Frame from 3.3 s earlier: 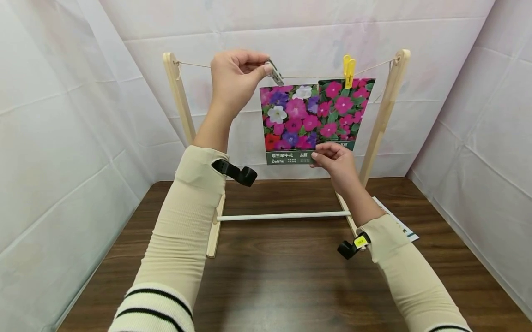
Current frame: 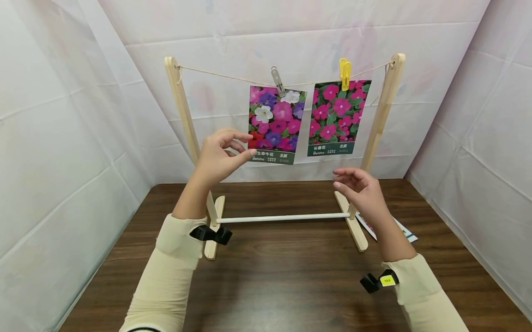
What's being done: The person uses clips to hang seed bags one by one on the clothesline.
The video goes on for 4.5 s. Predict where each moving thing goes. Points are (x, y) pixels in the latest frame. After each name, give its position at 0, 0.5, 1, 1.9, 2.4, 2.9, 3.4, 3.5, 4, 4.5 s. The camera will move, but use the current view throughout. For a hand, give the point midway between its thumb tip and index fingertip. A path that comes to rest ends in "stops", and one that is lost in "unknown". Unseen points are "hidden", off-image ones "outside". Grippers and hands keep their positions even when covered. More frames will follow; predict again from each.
white-bordered flower seed bag: (399, 229) (399, 229) (399, 229) (399, 229) (399, 229) (399, 229) (399, 229) (399, 229) (399, 229) (379, 226)
left hand: (246, 145) (239, 168) (233, 184) (197, 207) (177, 216) (162, 217) (158, 215) (158, 214) (165, 214) (167, 219)
right hand: (329, 179) (339, 190) (345, 197) (377, 209) (398, 215) (409, 218) (407, 221) (406, 222) (405, 232) (404, 238)

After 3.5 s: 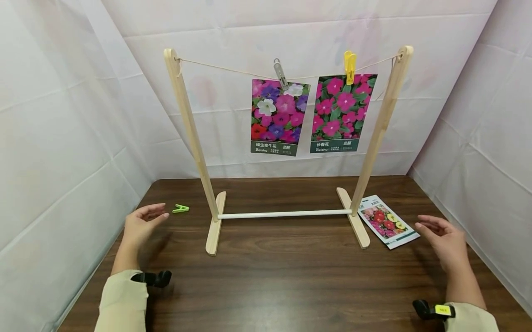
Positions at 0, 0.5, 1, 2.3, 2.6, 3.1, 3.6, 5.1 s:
white-bordered flower seed bag: (387, 221) (387, 221) (385, 223) (380, 230) (384, 230) (391, 228) (397, 225) (371, 225)
green clip: (180, 208) (180, 208) (181, 212) (183, 212) (176, 209) (180, 209) (187, 209) (205, 212)
left hand: (159, 210) (166, 211) (167, 216) (169, 213) (163, 211) (167, 210) (174, 210) (193, 210)
right hand: (411, 221) (410, 232) (408, 238) (408, 237) (413, 238) (420, 240) (424, 239) (391, 229)

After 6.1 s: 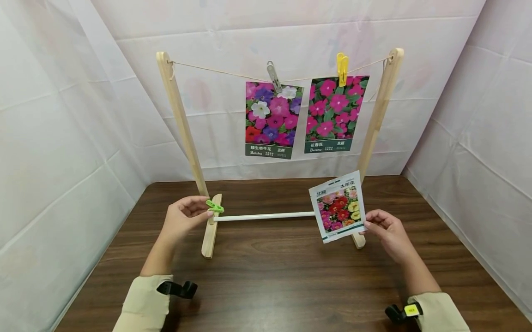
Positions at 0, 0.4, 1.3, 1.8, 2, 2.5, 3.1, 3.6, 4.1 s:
white-bordered flower seed bag: (338, 207) (329, 200) (306, 195) (292, 191) (287, 185) (277, 180) (262, 166) (253, 155) (240, 155)
green clip: (215, 207) (218, 203) (223, 179) (218, 164) (215, 156) (212, 140) (208, 109) (200, 83) (197, 65)
left hand: (203, 207) (206, 205) (212, 181) (205, 165) (202, 156) (198, 138) (194, 104) (184, 77) (182, 57)
right hand: (359, 222) (348, 218) (325, 213) (314, 206) (310, 200) (300, 195) (285, 183) (276, 174) (266, 172)

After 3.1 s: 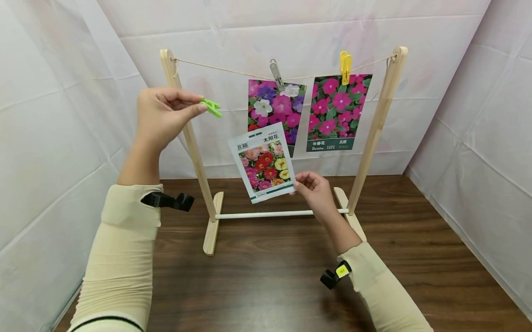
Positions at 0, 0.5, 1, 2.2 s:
white-bordered flower seed bag: (263, 164) (255, 153) (242, 153) hidden
green clip: (211, 108) (203, 82) (200, 63) hidden
left hand: (197, 102) (187, 76) (184, 55) unknown
right hand: (287, 181) (278, 173) (267, 170) unknown

